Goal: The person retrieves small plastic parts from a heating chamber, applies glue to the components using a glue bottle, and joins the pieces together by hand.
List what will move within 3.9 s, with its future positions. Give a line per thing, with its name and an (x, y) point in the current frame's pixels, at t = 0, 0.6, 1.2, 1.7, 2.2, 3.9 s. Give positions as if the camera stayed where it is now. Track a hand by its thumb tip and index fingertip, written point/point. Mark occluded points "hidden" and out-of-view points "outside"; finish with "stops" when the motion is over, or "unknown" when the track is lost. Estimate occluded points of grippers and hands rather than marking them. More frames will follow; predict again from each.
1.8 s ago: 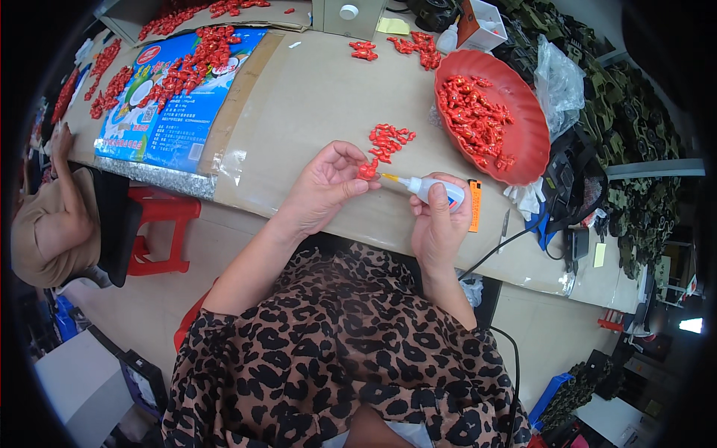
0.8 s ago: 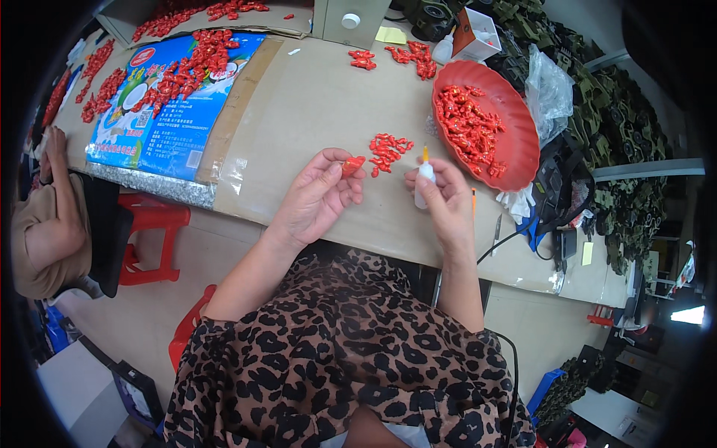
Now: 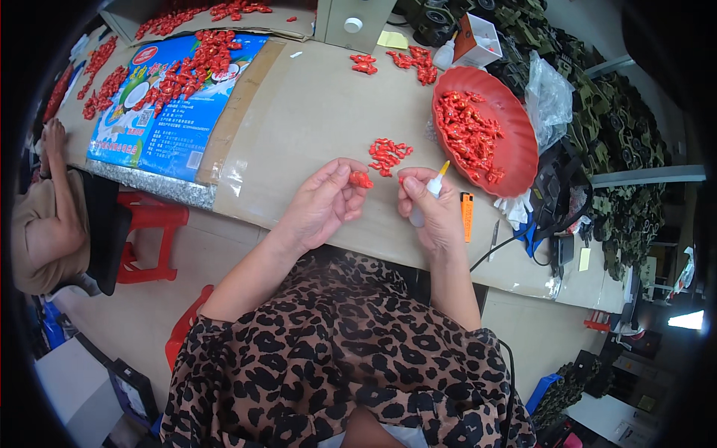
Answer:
white glue bottle with yellow nozzle: (428, 195) (433, 218) (432, 219) (432, 217) (431, 215) hidden
red plastic toy body: (360, 179) (390, 201) (390, 204) (392, 207) (390, 206) (383, 203)
small red plastic toy limb: (401, 180) (402, 206) (400, 206) hidden hidden hidden
left hand: (346, 167)/(364, 170) (378, 186)/(395, 194) (379, 190)/(394, 199) (386, 203)/(400, 192) (386, 202)/(399, 193) (391, 207)/(402, 200)
right hand: (404, 182)/(400, 179) (412, 208)/(409, 206) (408, 210)/(406, 208) stops

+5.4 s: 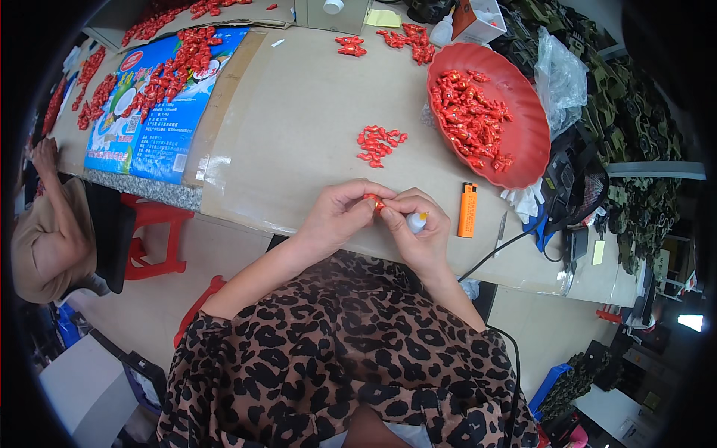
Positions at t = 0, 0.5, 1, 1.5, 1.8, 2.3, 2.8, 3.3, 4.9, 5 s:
left hand: (371, 204)/(391, 199) (369, 204)/(391, 202) (370, 207)/(393, 203) (370, 207)/(392, 202) (372, 211)/(393, 194) (381, 210)/(394, 195) (379, 208)/(396, 192) (378, 208)/(397, 196) (377, 205)/(385, 180) (377, 205)/(385, 180)

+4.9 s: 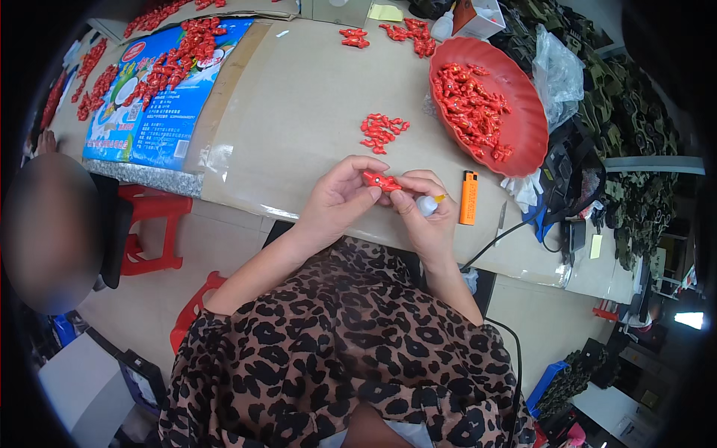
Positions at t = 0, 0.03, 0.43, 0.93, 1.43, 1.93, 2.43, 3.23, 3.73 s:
white glue bottle with yellow nozzle: (426, 205) (426, 205) (429, 204) (427, 204) (450, 209) (436, 198) (440, 194) stops
red plastic toy body: (379, 180) (379, 180) (390, 189) (384, 186) (420, 169) (429, 161) stops
left hand: (380, 191)/(388, 166) (381, 191)/(388, 166) (380, 182)/(396, 177) (384, 189)/(396, 177) (419, 182)/(416, 172) (316, 51)/(313, 52) outside (315, 5)/outside outside
right hand: (399, 195)/(399, 183) (399, 195)/(399, 183) (402, 194)/(400, 193) (399, 194)/(396, 195) (455, 207)/(463, 192) (442, 197)/(447, 182) (447, 191)/(449, 180) (440, 188)/(445, 180) (442, 187)/(443, 169)

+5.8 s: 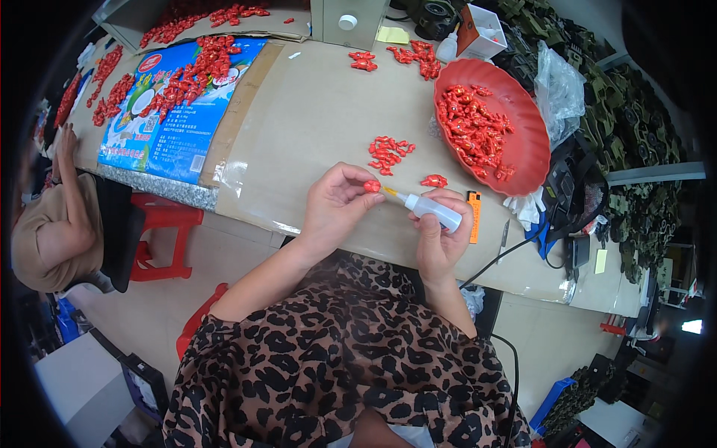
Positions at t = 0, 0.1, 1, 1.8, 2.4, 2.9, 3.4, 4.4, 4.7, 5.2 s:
white glue bottle with yellow nozzle: (432, 209) (432, 210) (433, 209) (444, 199) (441, 208) (437, 210) (437, 209) (437, 208) (438, 209) (447, 197)
red plastic toy body: hidden hidden hidden (372, 181) (373, 201) (373, 201) (371, 200) (374, 188) stops
right hand: (428, 216)/(440, 203) (428, 215)/(440, 202) (430, 214)/(439, 201) (456, 201)/(454, 192) (447, 207)/(448, 199) (438, 210)/(442, 201) unknown

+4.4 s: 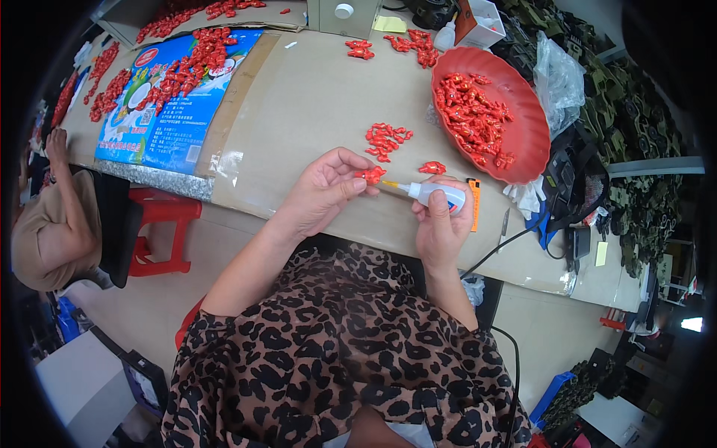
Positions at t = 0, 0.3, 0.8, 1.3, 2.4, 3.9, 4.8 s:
white glue bottle with yellow nozzle: (436, 195) (437, 196) (446, 184) (425, 179) (438, 208) (433, 207) (423, 220)
red plastic toy body: (371, 175) (371, 175) (370, 174) (354, 165) (387, 197) (391, 196) (383, 201)
left hand: (365, 183)/(366, 167) (365, 183)/(366, 168) (364, 181)/(367, 166) (341, 167)/(350, 157) (376, 189)/(396, 188) (385, 198)/(400, 187) (383, 206)/(397, 195)
right hand: (438, 193)/(441, 187) (439, 194)/(442, 188) (452, 190)/(454, 178) (412, 179)/(413, 165) (411, 201)/(408, 202) (406, 198)/(402, 194) (394, 208)/(399, 205)

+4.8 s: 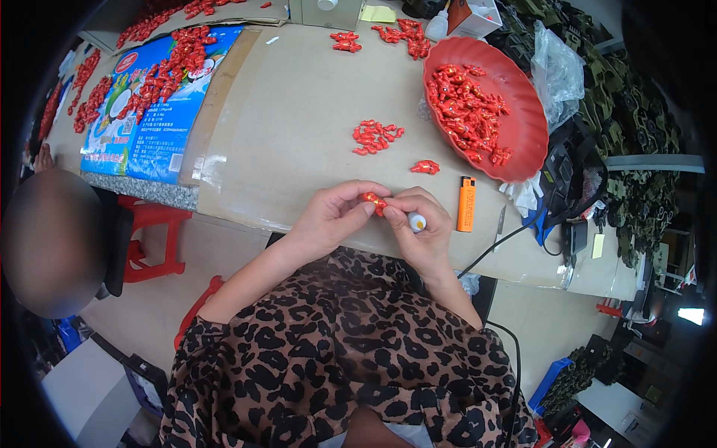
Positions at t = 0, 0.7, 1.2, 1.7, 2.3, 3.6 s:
white glue bottle with yellow nozzle: (417, 222) (415, 223) (415, 224) (413, 228) (408, 237) (407, 237)

